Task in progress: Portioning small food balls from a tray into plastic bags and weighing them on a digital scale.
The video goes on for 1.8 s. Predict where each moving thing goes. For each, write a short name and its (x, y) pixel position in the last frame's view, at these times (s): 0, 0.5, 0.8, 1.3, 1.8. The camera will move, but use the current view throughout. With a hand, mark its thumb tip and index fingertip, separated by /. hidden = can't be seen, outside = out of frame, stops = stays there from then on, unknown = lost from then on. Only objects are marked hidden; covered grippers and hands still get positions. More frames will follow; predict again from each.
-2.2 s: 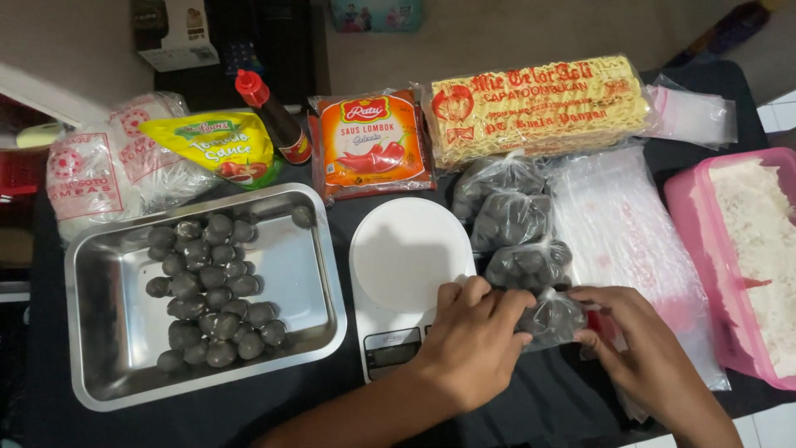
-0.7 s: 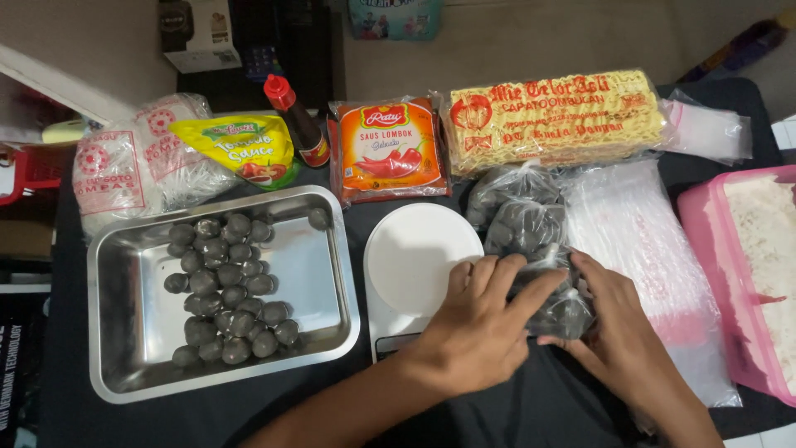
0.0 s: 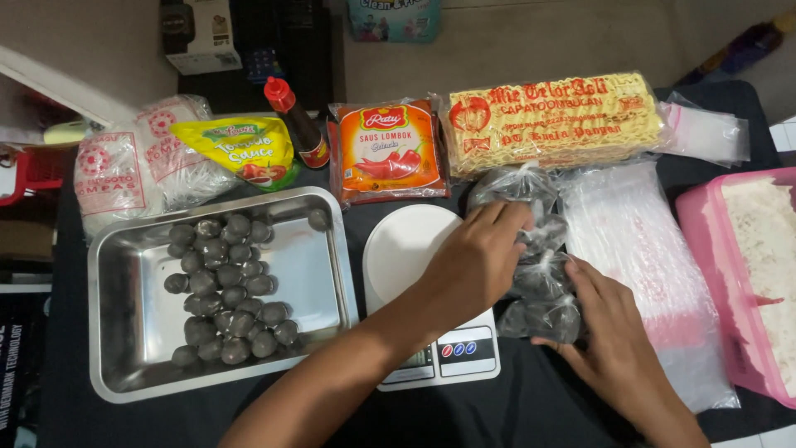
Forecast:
left hand: (515, 244)/(528, 230) (515, 242)/(526, 208) (479, 253)/(488, 211) (395, 277)/(384, 233) (396, 274)/(374, 222)
right hand: (538, 343)/(569, 264) (532, 336)/(570, 255) (532, 345)/(583, 260) (454, 317)/(455, 257) (426, 298)/(429, 231)

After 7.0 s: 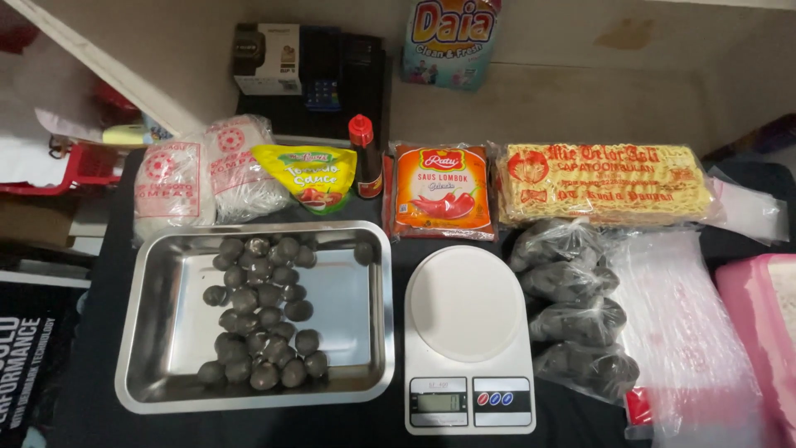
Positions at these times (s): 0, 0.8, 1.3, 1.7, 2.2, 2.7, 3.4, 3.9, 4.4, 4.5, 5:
empty clear plastic bag: (684, 330) (684, 330) (684, 330) (684, 330) (684, 330) (665, 312) (680, 310) (564, 279) (461, 258) (466, 273) (464, 256)

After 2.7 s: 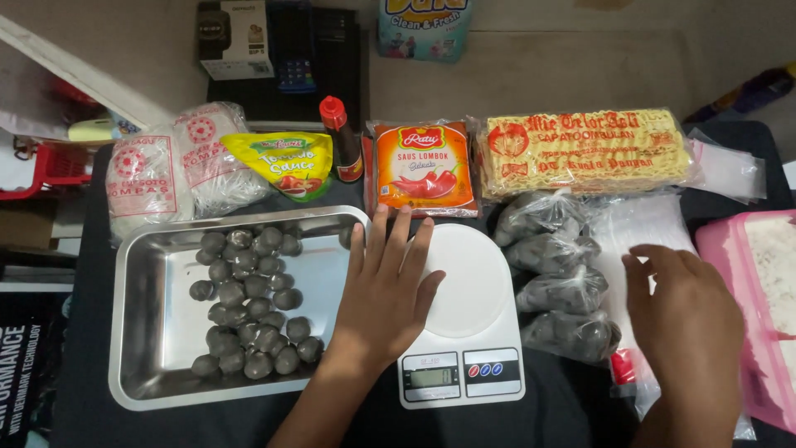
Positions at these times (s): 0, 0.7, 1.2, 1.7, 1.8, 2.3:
empty clear plastic bag: (647, 280) (660, 278) (544, 256) (444, 241) (449, 255) (447, 238)
left hand: (440, 272)/(429, 224) (430, 273)/(421, 229) (437, 310)/(434, 245) (417, 264)/(435, 258) (419, 263)/(431, 252) (407, 267)/(418, 257)
right hand: (630, 266)/(637, 257) (672, 256)/(671, 248) (589, 245)/(581, 244) (479, 259)/(476, 218) (478, 258)/(478, 219) (496, 254)/(484, 223)

